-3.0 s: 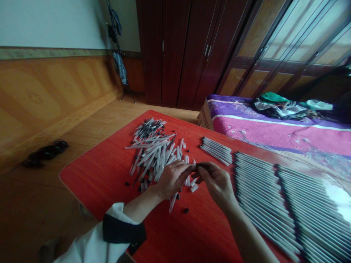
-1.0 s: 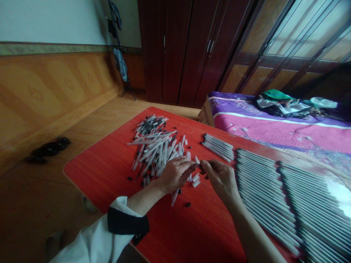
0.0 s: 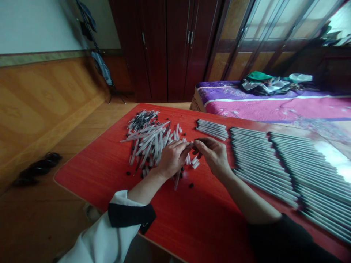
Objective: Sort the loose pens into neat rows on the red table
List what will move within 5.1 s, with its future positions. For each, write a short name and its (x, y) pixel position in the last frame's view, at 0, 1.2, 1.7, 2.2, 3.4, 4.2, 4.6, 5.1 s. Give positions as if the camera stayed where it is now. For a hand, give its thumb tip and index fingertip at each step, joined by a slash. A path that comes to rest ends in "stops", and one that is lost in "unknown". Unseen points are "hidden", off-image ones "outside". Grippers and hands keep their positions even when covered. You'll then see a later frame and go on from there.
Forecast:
translucent pen with black end: (189, 147) (186, 147) (182, 144) (166, 134) (177, 141) (180, 143) (181, 144) (188, 136)
left hand: (191, 149)/(193, 146) (191, 151)/(193, 146) (188, 147)/(189, 142) (173, 136)/(173, 137) (167, 133)/(165, 133) (171, 134)/(170, 136) (173, 135)/(172, 137) (172, 134)/(170, 134)
right hand: (195, 141)/(192, 142) (197, 145)/(193, 148) (198, 143)/(193, 147) (194, 162)/(196, 160) (195, 148)/(191, 149) (193, 150)/(189, 151) (194, 149)/(189, 151) (206, 141)/(203, 143)

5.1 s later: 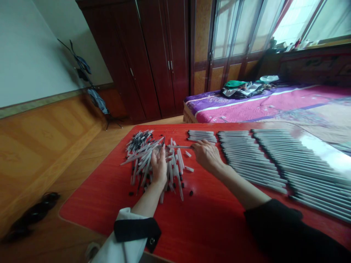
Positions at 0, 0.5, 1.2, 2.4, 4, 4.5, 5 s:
translucent pen with black end: (180, 147) (199, 142) (202, 145) stops
translucent pen barrel: hidden hidden hidden (171, 151) (137, 146) (146, 146) (167, 152)
thin ink refill: hidden hidden hidden hidden hidden (167, 147) (179, 162)
left hand: (164, 148)/(163, 149) (160, 148)/(161, 147) (156, 147)/(157, 147) (176, 155)/(179, 147) (139, 147)/(144, 148) (150, 147)/(153, 149) (172, 152)/(173, 152)
right hand: (195, 148)/(193, 151) (208, 144)/(207, 146) (193, 151)/(193, 151) (186, 155)/(187, 158) unknown

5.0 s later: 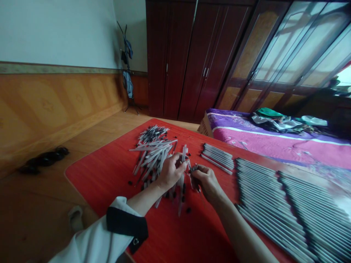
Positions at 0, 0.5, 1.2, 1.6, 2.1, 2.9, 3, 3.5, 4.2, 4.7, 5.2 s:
translucent pen barrel: (182, 159) (185, 164) (184, 162) (191, 167) (192, 168) (180, 157) (180, 158) (181, 158) (183, 161) (187, 164) (187, 164)
thin ink refill: (190, 174) (197, 170) (231, 153) (239, 148) (218, 154) hidden hidden hidden hidden hidden hidden
left hand: (187, 161)/(188, 161) (193, 168)/(192, 169) (191, 164)/(192, 165) (192, 171)/(194, 170) (193, 173)/(195, 172) (185, 158)/(186, 157) (185, 158)/(186, 157) (187, 160)/(186, 162) (190, 164)/(190, 164) (192, 168)/(193, 167) (191, 167)/(192, 168)
right hand: (192, 172)/(192, 175) (204, 175)/(198, 169) (214, 157)/(210, 157) (218, 156)/(212, 158) (207, 160)/(202, 163) (204, 169)/(201, 169) (202, 170)/(199, 168) (198, 175)/(196, 176) (204, 170)/(201, 171) (204, 166)/(203, 165) (204, 166)/(202, 164)

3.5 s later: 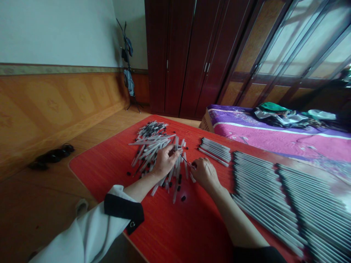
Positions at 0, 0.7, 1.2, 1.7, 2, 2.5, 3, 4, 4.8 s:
translucent pen barrel: (176, 149) (178, 152) (182, 155) (182, 155) (182, 154) (183, 154) (177, 146) (175, 148) (187, 157)
small black pen tip: (183, 198) (183, 198) (183, 198) (183, 198) (183, 198) (183, 198) (183, 198) (183, 197) (189, 170)
left hand: (182, 150)/(181, 153) (184, 154)/(185, 155) (186, 158)/(188, 158) (186, 157)/(186, 158) (185, 157)/(186, 158) (186, 157)/(188, 160) (181, 149)/(181, 151) (180, 149)/(181, 151) (186, 159)/(189, 160)
right hand: (194, 166)/(193, 168) (198, 161)/(196, 162) (200, 158)/(199, 157) (198, 157)/(197, 155) (193, 158)/(190, 154) (194, 154)/(192, 154) (199, 161)/(196, 165) (185, 197)/(183, 199) (196, 148)/(195, 149)

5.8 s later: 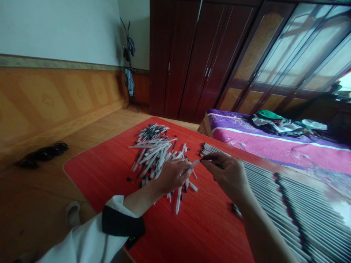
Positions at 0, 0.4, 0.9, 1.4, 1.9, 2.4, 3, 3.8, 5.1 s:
translucent pen barrel: (192, 165) (192, 167) (192, 167) (191, 167) (191, 167) (191, 165) (191, 167) (191, 165) (179, 151)
left hand: (189, 169)/(191, 170) (190, 170)/(192, 170) (190, 170)/(192, 169) (190, 170)/(192, 169) (190, 169)/(191, 169) (190, 168)/(192, 168) (191, 169)/(192, 169) (190, 169)/(191, 171) (185, 154)/(186, 156)
right hand: (202, 160)/(201, 160) (201, 162)/(199, 161) (200, 163)/(198, 162) (200, 163)/(198, 162) (200, 162)/(198, 161) (201, 162)/(198, 156) (200, 162)/(197, 159) (201, 161)/(197, 158) (205, 169)/(203, 159)

